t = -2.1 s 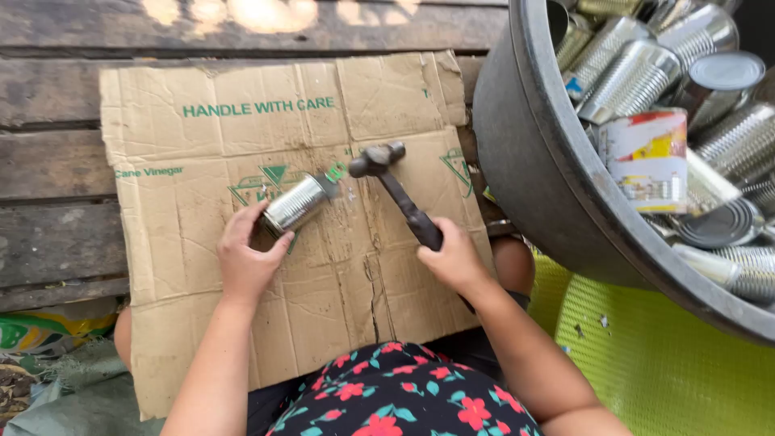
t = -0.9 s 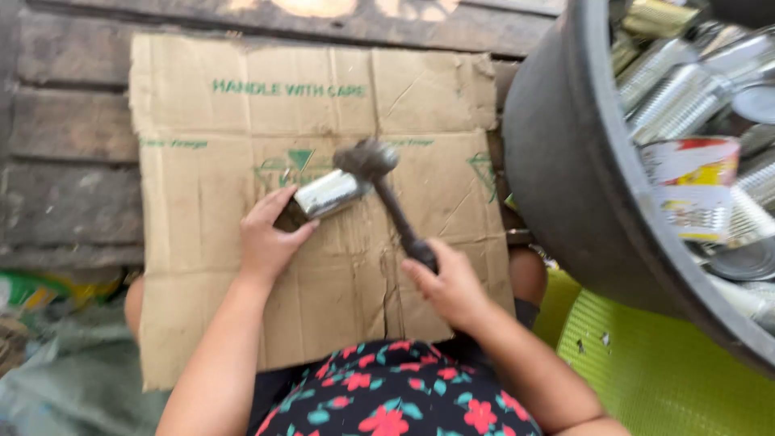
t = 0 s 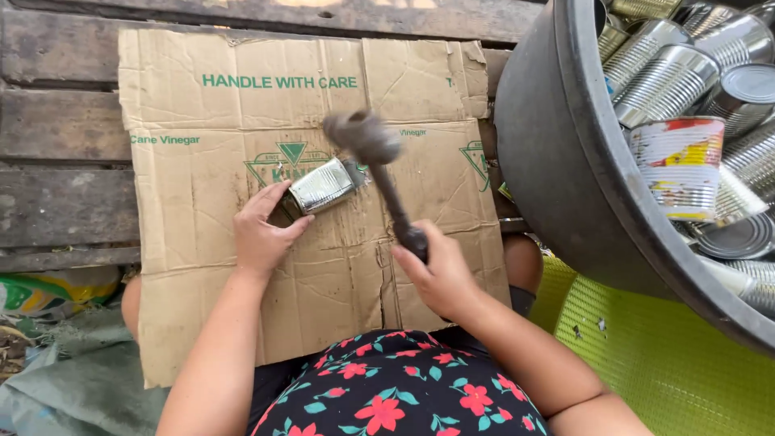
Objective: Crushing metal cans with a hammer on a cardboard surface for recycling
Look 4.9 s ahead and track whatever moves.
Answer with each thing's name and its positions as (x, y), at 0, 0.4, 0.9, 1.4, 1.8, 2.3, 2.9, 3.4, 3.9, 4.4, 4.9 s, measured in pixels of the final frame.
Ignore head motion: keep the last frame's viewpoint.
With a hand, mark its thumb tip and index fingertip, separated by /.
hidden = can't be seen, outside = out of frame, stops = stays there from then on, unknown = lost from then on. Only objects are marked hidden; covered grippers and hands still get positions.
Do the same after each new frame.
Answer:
ball-peen hammer: (391, 200) (403, 182) (365, 210) (415, 186) (372, 199) (361, 203) (363, 205) (384, 194) (389, 205) (401, 207) (395, 219)
right hand: (394, 251)/(403, 242) (406, 237)/(410, 238) (370, 249)/(383, 251) (412, 242)/(414, 241) (380, 242)/(392, 250) (370, 244)/(382, 253) (369, 234)/(378, 242) (390, 241)/(397, 235) (404, 261)/(408, 256) (413, 261)/(416, 266) (409, 272)/(410, 270)

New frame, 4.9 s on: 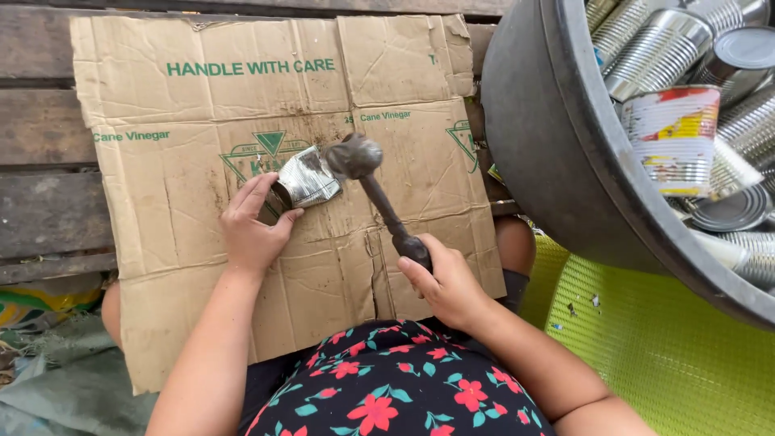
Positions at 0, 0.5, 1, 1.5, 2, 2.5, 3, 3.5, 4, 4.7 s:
ball-peen hammer: (385, 208) (367, 220) (407, 199) (379, 207) (375, 209) (361, 227) (381, 201) (362, 191) (353, 192) (355, 191)
round can lid with green pull tab: (342, 165) (339, 160) (342, 165) (341, 165) (340, 166) (340, 166) (344, 178) (344, 182) hidden hidden
right hand: (402, 262)/(403, 260) (383, 264)/(392, 269) (411, 250)/(409, 261) (394, 253)/(403, 266) (395, 258)/(401, 262) (379, 274)/(389, 275) (394, 250)/(397, 263) (376, 234)/(381, 246) (367, 232)/(375, 241) (367, 225)/(375, 241)

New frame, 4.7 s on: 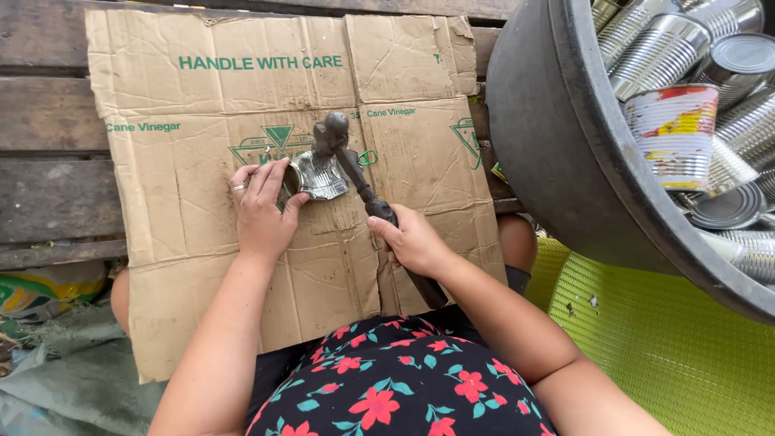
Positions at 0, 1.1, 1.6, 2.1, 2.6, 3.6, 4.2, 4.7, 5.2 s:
ball-peen hammer: (361, 184) (375, 205) (380, 213) (389, 205) (378, 207) (370, 219) (408, 195) (386, 192) (378, 193)
left hand: (314, 197)/(289, 159) (313, 197)/(291, 159) (312, 193)/(290, 156) (313, 192)/(290, 154) (313, 192)/(291, 152) (307, 189)/(291, 149) (306, 157)/(306, 141) (297, 153)/(302, 142) (295, 158)/(301, 146)
right hand: (373, 218)/(380, 233) (394, 246)/(400, 253) (399, 257)/(405, 266) (406, 246)/(409, 254) (394, 249)/(404, 257) (389, 262)/(399, 259) (425, 240)/(428, 240) (402, 234)/(413, 235) (393, 231)/(403, 237)

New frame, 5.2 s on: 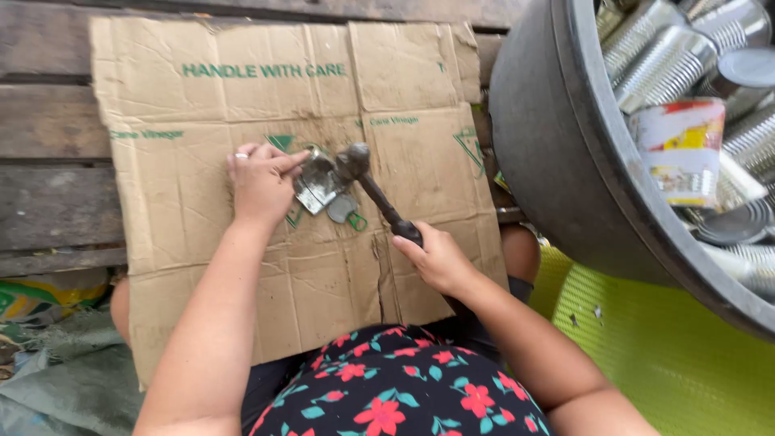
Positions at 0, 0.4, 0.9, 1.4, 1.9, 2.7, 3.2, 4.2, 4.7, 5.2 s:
small silver tin can: (316, 182) (317, 180) (317, 179) (317, 176) (316, 190) (310, 185) (311, 184) (303, 172) stops
ball-peen hammer: (381, 202) (372, 218) (373, 221) (367, 227) (388, 146) stops
round can lid with green pull tab: (343, 210) (344, 212) (349, 213) (358, 207) (353, 209) (352, 205) (353, 206) (192, 342) hidden hidden
left hand: (300, 167)/(306, 155) (302, 170)/(309, 158) (301, 172)/(301, 158) (301, 172)/(300, 159) (303, 195)/(296, 183) (301, 197)/(290, 190) (293, 206)/(288, 191) (205, 358)/(191, 337) outside (229, 308)/(208, 276)
right hand: (397, 241)/(407, 246) (394, 262)/(407, 258) (390, 265)/(403, 262) (389, 275)/(398, 269) (399, 181)/(421, 168) (360, 221)/(369, 209) (362, 223)/(370, 211) (226, 356)/(218, 348) outside (357, 224)/(348, 198)

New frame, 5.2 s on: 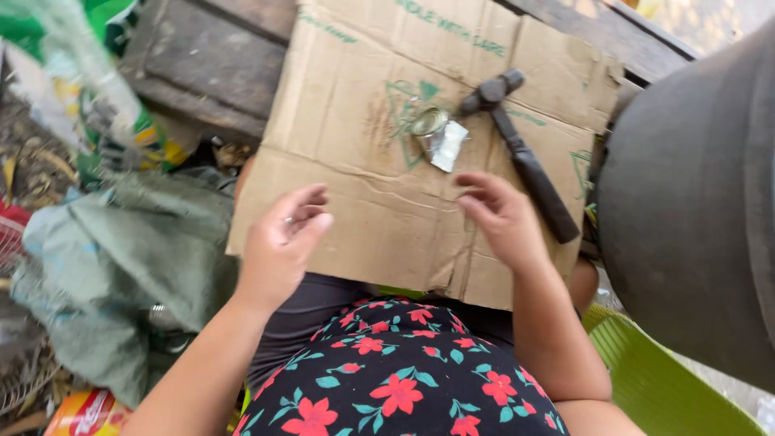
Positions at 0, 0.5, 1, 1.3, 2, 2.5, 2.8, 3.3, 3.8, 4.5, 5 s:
small silver tin can: (438, 137) (437, 149) (429, 145) (417, 149) stops
ball-peen hammer: (517, 147) (505, 158) (499, 166) (495, 165) (538, 194) (490, 184) (478, 190) (478, 181) (497, 175) (492, 180) (482, 181)
left hand: (332, 221)/(325, 185) (422, 155)/(420, 129) (438, 175)/(405, 118) (413, 182)/(405, 124) (414, 185)/(398, 127) (416, 184)/(402, 130) (417, 183)/(401, 130) (419, 181)/(403, 126) (419, 181)/(403, 130) stops
right hand: (461, 202)/(460, 177) (501, 205)/(527, 183) (494, 205)/(518, 185) (494, 207)/(515, 191) (515, 240)/(517, 231) (484, 243)/(496, 216) (474, 237)/(479, 227) (478, 233)/(484, 220) (487, 226)/(490, 211) (489, 234)/(488, 223) (478, 233)/(483, 222)

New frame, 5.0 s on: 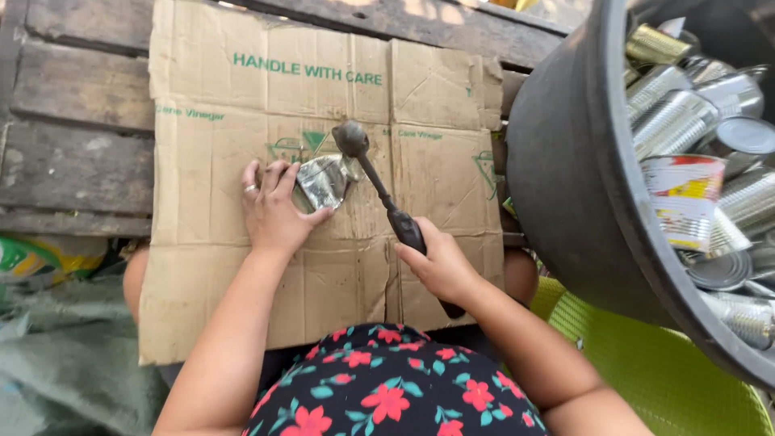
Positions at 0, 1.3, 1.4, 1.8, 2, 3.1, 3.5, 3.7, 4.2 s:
small silver tin can: (323, 182) (336, 192) (337, 192) (335, 195) (334, 195) (336, 190) (332, 188) (334, 189) (340, 192)
ball-peen hammer: (385, 200) (432, 212) (432, 210) (383, 211) (388, 212) (396, 228) (394, 236) (391, 246) (410, 214)
left hand: (330, 214)/(297, 167) (333, 209)/(331, 173) (332, 207)/(328, 166) (325, 219)/(321, 174) (328, 221)/(320, 177) (330, 216)/(317, 174) (328, 217)/(317, 176) (330, 220)/(318, 179) (326, 225)/(325, 171)
right hand: (398, 249)/(402, 236) (430, 245)/(431, 250) (430, 246)/(431, 250) (388, 252)/(394, 250) (394, 252)/(404, 254) (411, 283)/(414, 267) (414, 292)/(416, 277) (409, 293)/(414, 283) (417, 258)/(421, 256)

